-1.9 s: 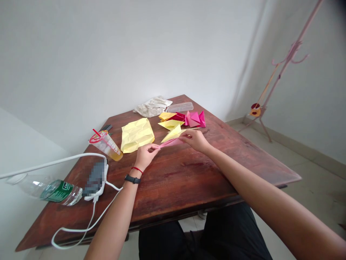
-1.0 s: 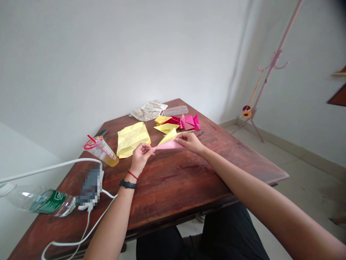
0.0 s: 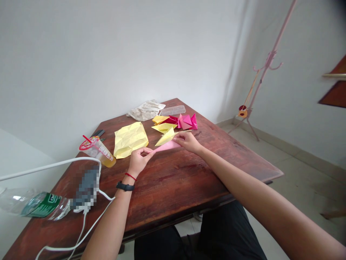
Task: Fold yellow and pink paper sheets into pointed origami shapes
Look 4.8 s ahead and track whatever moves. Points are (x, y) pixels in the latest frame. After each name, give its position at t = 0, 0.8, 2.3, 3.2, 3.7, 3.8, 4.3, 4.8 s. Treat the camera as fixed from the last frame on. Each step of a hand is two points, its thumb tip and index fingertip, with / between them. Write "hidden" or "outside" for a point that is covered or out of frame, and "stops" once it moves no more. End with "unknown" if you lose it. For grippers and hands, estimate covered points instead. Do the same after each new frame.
left hand: (156, 153)/(153, 155) (161, 154)/(161, 153) (162, 155)/(164, 155) (161, 151)/(162, 152) (162, 152)/(163, 153) (163, 152)/(162, 154) (164, 153)/(163, 154) (166, 153)/(164, 156)
right hand: (173, 139)/(173, 142) (170, 144)/(171, 145) (168, 144)/(170, 138) (162, 149)/(164, 153) (165, 144)/(168, 149) (165, 143)/(168, 149) (169, 139)/(170, 144) (169, 138)/(170, 144)

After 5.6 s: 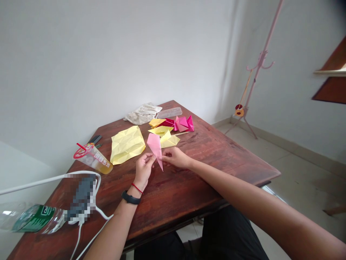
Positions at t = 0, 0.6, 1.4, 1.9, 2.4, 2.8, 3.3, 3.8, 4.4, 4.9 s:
light pink paper airplane: (155, 147) (149, 145) (142, 147) (139, 151) (125, 154) (142, 159) (154, 163) (183, 130) (146, 154) (149, 153)
left hand: (157, 156)/(156, 157) (155, 154)/(152, 155) (149, 154)/(147, 154) (147, 155)/(147, 152) (131, 156)/(131, 154) (145, 160)/(146, 162) (152, 161)/(157, 165) (147, 154)/(150, 156) (149, 154)/(154, 158) (154, 163)/(151, 153)
right hand: (158, 158)/(163, 163) (158, 164)/(164, 167) (161, 158)/(165, 163) (157, 164)/(163, 165) (156, 166)/(163, 169) (157, 167)/(162, 166) (160, 159)/(164, 158) (186, 135)/(190, 129) (166, 150)/(171, 148) (164, 162)/(165, 164)

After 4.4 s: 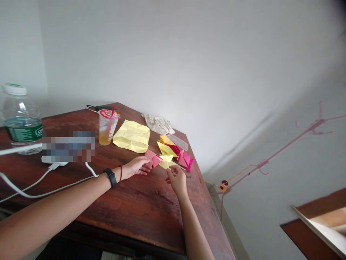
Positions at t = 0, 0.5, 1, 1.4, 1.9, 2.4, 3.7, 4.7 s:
light pink paper airplane: (153, 159) (152, 159) (155, 152) (157, 148) (153, 147) stops
creased yellow paper sheet: (132, 136) (132, 136) (132, 136) (132, 136) (135, 132) (138, 132) (158, 157) (173, 161)
left hand: (152, 160)/(152, 166) (148, 169)/(152, 160) (151, 154)/(157, 153) (156, 146)/(162, 143) (150, 152)/(155, 139) (142, 124)/(140, 126) (154, 145)/(164, 153) (160, 152)/(159, 168)
right hand: (167, 168)/(169, 170) (156, 176)/(155, 178) (157, 176)/(155, 179) (157, 176)/(156, 177) (157, 176)/(156, 177) (158, 175)/(157, 178) (165, 173)/(161, 168) (179, 166)/(178, 166)

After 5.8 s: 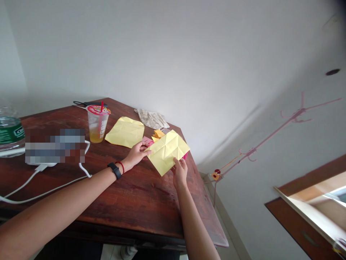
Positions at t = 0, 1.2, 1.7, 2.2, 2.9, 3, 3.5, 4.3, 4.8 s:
creased yellow paper sheet: (167, 151) (158, 159) (158, 160) (161, 167) (155, 169) (153, 172) (157, 166) (160, 168) (164, 171)
left hand: (154, 152)/(150, 148) (156, 158)/(156, 155) (156, 160)/(157, 158) (153, 161)/(157, 159) (150, 152)/(155, 152) (155, 155)/(157, 154) (161, 161)/(161, 160) (162, 156)/(161, 159) (163, 155)/(160, 157)
right hand: (175, 158)/(176, 156) (166, 161)/(166, 157) (165, 161)/(166, 158) (175, 158)/(170, 156) (167, 161)/(165, 155) (164, 162)/(163, 156) (170, 158)/(168, 160) (173, 158)/(171, 159) (176, 157)/(174, 160)

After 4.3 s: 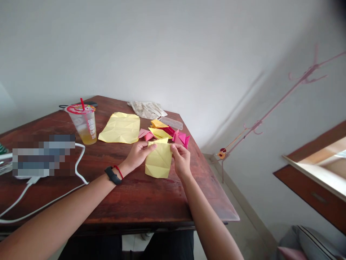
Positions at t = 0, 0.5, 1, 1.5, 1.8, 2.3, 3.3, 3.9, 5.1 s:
creased yellow paper sheet: (159, 160) (163, 161) (161, 163) (161, 163) (161, 165) (161, 174) (161, 169) (159, 151) (149, 154)
left hand: (158, 146)/(159, 150) (159, 145)/(158, 148) (159, 150)/(157, 149) (160, 151)/(156, 148) (160, 151)/(157, 149) (159, 167)/(165, 160) (165, 186)/(176, 166) (158, 153)/(157, 151) (142, 141)/(141, 144)
right hand: (171, 146)/(169, 148) (174, 145)/(172, 148) (169, 147)/(166, 150) (169, 147)/(165, 150) (169, 147)/(166, 149) (163, 155)/(162, 156) (166, 156)/(166, 157) (168, 149)/(168, 152) (162, 152)/(164, 155)

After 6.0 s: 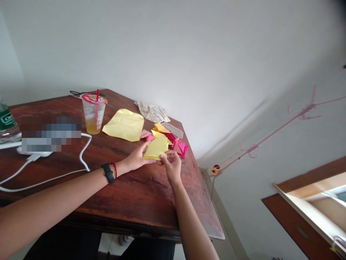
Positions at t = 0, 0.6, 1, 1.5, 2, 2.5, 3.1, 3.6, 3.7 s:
creased yellow paper sheet: (156, 148) (156, 149) (154, 170) (146, 165) (145, 163) stops
left hand: (158, 161)/(157, 142) (147, 151)/(147, 143) (141, 180)/(154, 170) (144, 181)/(143, 182) (143, 173)/(148, 173) (135, 198)/(147, 179) (140, 200)/(150, 179) (140, 192)/(146, 179) (139, 183)/(142, 181)
right hand: (161, 155)/(166, 155) (151, 176)/(157, 157) (163, 189)/(158, 176) (158, 180)/(156, 183) (156, 174)/(157, 173) (156, 173)/(151, 171) stops

